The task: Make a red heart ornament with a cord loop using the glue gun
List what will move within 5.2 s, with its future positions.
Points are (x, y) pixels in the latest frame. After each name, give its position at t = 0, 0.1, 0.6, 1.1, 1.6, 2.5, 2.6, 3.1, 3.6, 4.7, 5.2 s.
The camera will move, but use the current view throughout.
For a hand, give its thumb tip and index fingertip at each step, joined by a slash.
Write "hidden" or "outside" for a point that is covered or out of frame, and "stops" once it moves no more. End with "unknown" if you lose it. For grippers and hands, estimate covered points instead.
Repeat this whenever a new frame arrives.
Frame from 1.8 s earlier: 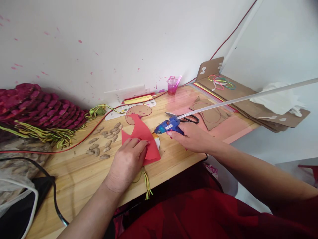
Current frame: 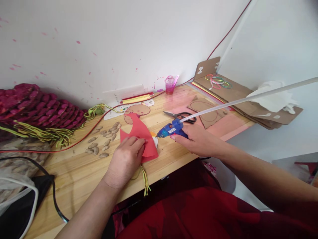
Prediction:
blue hot glue gun: (172, 129) (173, 129) (173, 136) (175, 135) (174, 137) (174, 132) (173, 132) (170, 128) (188, 115) (192, 120) (191, 119)
red paper sheet with cardboard ornament and cord loop attached: (141, 138) (141, 138) (141, 139) (141, 138) (142, 138) (141, 138) (141, 138) (142, 137) (153, 140) (152, 142) (148, 141)
left hand: (142, 144)/(146, 143) (142, 144)/(146, 144) (141, 145)/(146, 143) (141, 145)/(146, 144) (142, 144)/(146, 143) (142, 144)/(146, 144) (142, 144)/(146, 143) (144, 146)/(148, 142) (149, 149)/(154, 141) (157, 157)/(166, 144) (156, 148)/(158, 134)
right hand: (172, 135)/(182, 140) (173, 135)/(182, 141) (174, 143)/(184, 148) (176, 142)/(186, 146) (174, 143)/(185, 147) (175, 140)/(185, 143) (174, 139)/(184, 142) (172, 135)/(178, 135) (187, 115)/(185, 124) (193, 122)/(189, 129) (194, 122)/(190, 131)

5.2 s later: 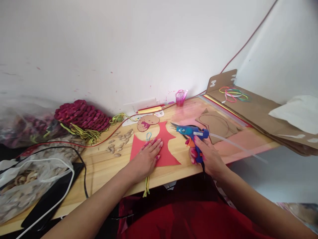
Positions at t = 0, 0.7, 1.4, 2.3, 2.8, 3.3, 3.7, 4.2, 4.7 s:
left hand: (159, 155)/(164, 143) (159, 161)/(168, 152) (176, 166)/(165, 141) (174, 170)/(167, 143) (168, 169)/(173, 156) (168, 147)/(167, 134) (169, 148)/(168, 134) (171, 153)/(172, 137) (171, 166)/(172, 150)
right hand: (194, 136)/(191, 144) (196, 137)/(193, 143) (198, 135)/(194, 143) (198, 135)/(195, 141) (199, 136)/(196, 141) (200, 135)/(195, 142) stops

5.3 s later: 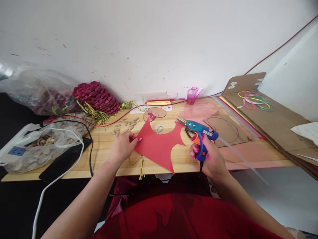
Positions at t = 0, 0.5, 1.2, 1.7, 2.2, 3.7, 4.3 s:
blue hot glue gun: (200, 130) (201, 131) (200, 130) (198, 130) (176, 129) (161, 125) (161, 125)
red paper sheet with cardboard ornament and cord loop attached: (158, 146) (137, 141) (148, 154) (148, 156) (147, 159) stops
left hand: (140, 138)/(135, 141) (121, 122)/(115, 121) (159, 130)/(163, 131) (151, 131)/(155, 135) (144, 141)/(150, 140) (141, 146)/(145, 146) (141, 146)/(145, 146)
right hand: (204, 134)/(198, 136) (204, 135)/(196, 138) (204, 134)/(196, 137) (200, 133)/(193, 140) (174, 132)/(177, 143) (159, 130)/(167, 136) (159, 130)/(167, 136)

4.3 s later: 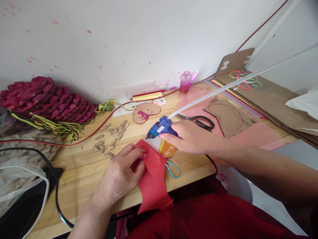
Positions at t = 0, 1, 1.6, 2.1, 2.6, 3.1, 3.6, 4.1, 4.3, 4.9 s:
blue hot glue gun: (161, 127) (163, 129) (161, 127) (166, 130) (171, 136) (179, 143) (185, 148) (207, 136) (225, 125) (204, 129)
left hand: (140, 159)/(146, 159) (140, 159)/(146, 159) (140, 160)/(145, 160) (139, 160)/(145, 159) (141, 160)/(145, 159) (142, 159)/(145, 159) (141, 158)/(146, 155) (149, 154)/(139, 133) (152, 157)/(151, 144) (159, 163)/(161, 145)
right hand: (162, 135)/(171, 139) (164, 136)/(176, 141) (161, 134)/(171, 139) (166, 137)/(176, 141) (173, 143)/(183, 146) (182, 151)/(193, 155) (190, 158)/(201, 161) (209, 146)/(217, 156) (230, 128)/(225, 141) (208, 134)/(194, 136)

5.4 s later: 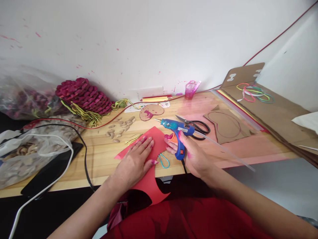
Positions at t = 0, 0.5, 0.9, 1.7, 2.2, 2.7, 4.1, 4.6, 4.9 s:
blue hot glue gun: (177, 128) (177, 128) (176, 128) (175, 128) (174, 128) (183, 124) (165, 124) stops
left hand: (155, 160)/(155, 142) (158, 154)/(150, 135) (156, 155)/(153, 137) (158, 149)/(151, 132) (162, 165)/(161, 147) (156, 162)/(163, 151) (148, 148)/(153, 144) stops
right hand: (178, 131)/(171, 128) (178, 131)/(171, 129) (177, 131)/(170, 130) (175, 130)/(169, 129) (174, 131)/(169, 129) (183, 127)/(177, 126) (164, 129)/(172, 137) stops

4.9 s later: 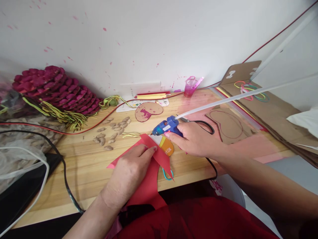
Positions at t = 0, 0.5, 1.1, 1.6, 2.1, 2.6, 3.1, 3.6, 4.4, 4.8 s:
blue hot glue gun: (167, 126) (167, 126) (169, 126) (171, 128) (176, 133) (184, 138) (190, 145) (193, 147) (172, 126) (178, 130)
left hand: (150, 155)/(156, 149) (150, 155)/(156, 149) (150, 156)/(155, 150) (149, 155)/(156, 150) (149, 155)/(155, 150) (151, 154)/(155, 150) (152, 155)/(156, 150) (153, 154)/(158, 146) (152, 154)/(157, 147) (152, 154)/(157, 137)
right hand: (168, 133)/(177, 139) (169, 133)/(176, 138) (170, 134)/(176, 137) (172, 135)/(176, 138) (177, 140)/(188, 145) (185, 147)/(198, 152) (192, 154)/(201, 158) (195, 156)/(209, 162) (171, 130)/(174, 138) (178, 135)/(184, 145)

